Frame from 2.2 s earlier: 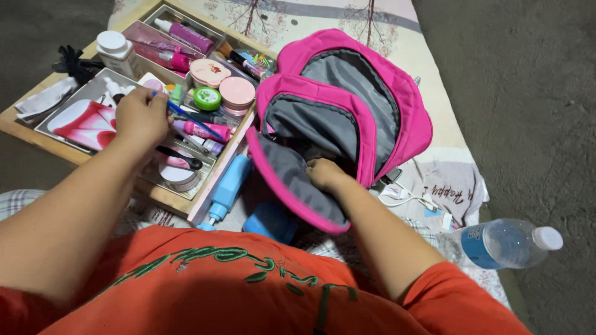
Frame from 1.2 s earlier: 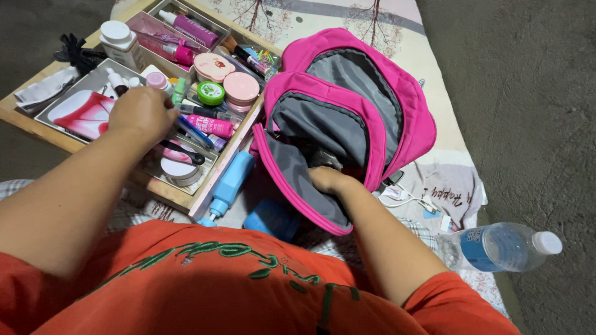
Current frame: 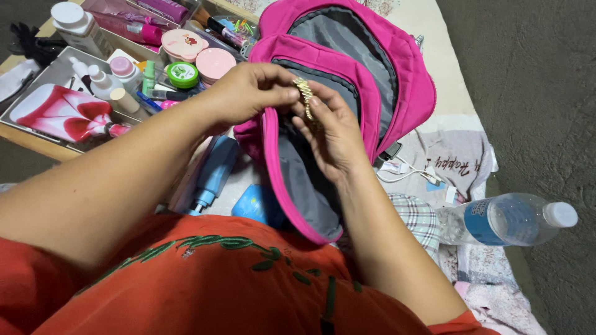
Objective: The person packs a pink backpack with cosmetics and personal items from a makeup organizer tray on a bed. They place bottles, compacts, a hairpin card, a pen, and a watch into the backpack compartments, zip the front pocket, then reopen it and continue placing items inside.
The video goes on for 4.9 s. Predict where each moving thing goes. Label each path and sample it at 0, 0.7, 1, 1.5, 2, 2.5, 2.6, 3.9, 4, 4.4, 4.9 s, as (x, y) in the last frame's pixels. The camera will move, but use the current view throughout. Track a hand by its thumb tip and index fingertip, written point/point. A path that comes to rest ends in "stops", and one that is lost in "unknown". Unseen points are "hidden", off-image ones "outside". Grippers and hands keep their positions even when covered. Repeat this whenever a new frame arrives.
gold metal wristwatch: (304, 95) (272, 86) (262, 87) (257, 99) (230, 79) (63, 52) (50, 59) (65, 56) (67, 57) (76, 75) (76, 75)
left hand: (293, 94)/(300, 88) (253, 64)/(253, 63) (245, 68)/(236, 58) (255, 79)/(257, 73) (217, 58)/(224, 54) (88, 21)/(102, 29) (79, 27)/(90, 32) (59, 69)/(46, 59) (60, 71)/(49, 67) (46, 74)/(40, 64) (141, 43)/(144, 35)
right hand: (315, 98)/(310, 85) (299, 103)/(300, 102) (287, 108)/(290, 109) (263, 106)/(262, 101) (263, 114)/(264, 101) (263, 133)/(261, 134) (263, 133)/(260, 134) (262, 136)/(259, 136) (262, 137)/(259, 137) (264, 138)/(261, 139) (291, 145)/(302, 142)

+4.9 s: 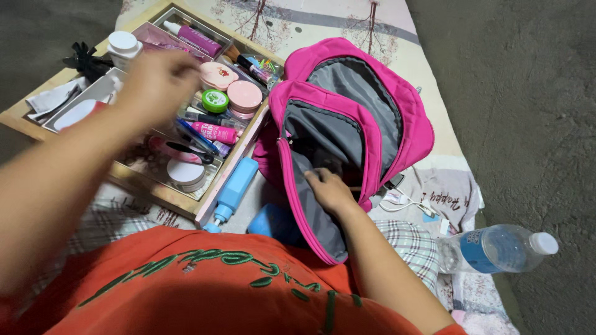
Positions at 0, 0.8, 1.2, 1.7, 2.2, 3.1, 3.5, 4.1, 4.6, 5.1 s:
slim black item: hidden hidden hidden hidden hidden (249, 107) (112, 73) (126, 79) stops
pink backpack: (348, 138) (346, 140) (335, 142) (340, 144) (336, 144) (341, 142) (338, 142) (340, 136) stops
left hand: (197, 79)/(198, 72) (305, 174)/(300, 170) (302, 173)/(299, 165) (303, 177)/(301, 169) (300, 175)/(304, 170) (259, 119)/(257, 105) (105, 73)/(102, 66) (116, 76)/(112, 74) (89, 43)/(97, 43) (301, 129)/(304, 124)
right hand: (307, 173)/(315, 172) (316, 177)/(313, 180) (304, 176)/(302, 179) (307, 178)/(301, 173) (301, 180)/(300, 177) (307, 175)/(308, 168) (306, 177)/(303, 179) (308, 174)/(299, 165) (309, 177)/(299, 164) (316, 164)/(317, 157)

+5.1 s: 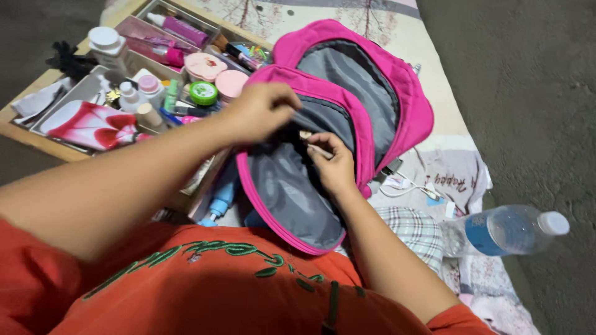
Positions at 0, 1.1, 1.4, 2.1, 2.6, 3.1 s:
wristwatch with pale strap: (307, 137) (243, 78) (110, 57) (67, 82) (64, 78) hidden
pink backpack: (335, 125) (335, 125) (334, 115) (331, 113) (333, 115) (348, 118)
left hand: (290, 112)/(293, 107) (231, 73)/(238, 66) (104, 51)/(104, 39) (56, 90)/(42, 83) (67, 94)/(49, 83) (242, 84)/(243, 70)
right hand: (309, 149)/(310, 141) (302, 118)/(299, 111) (293, 146)/(292, 147) (285, 141)/(298, 153) (278, 137)/(277, 147) (283, 142)/(275, 151)

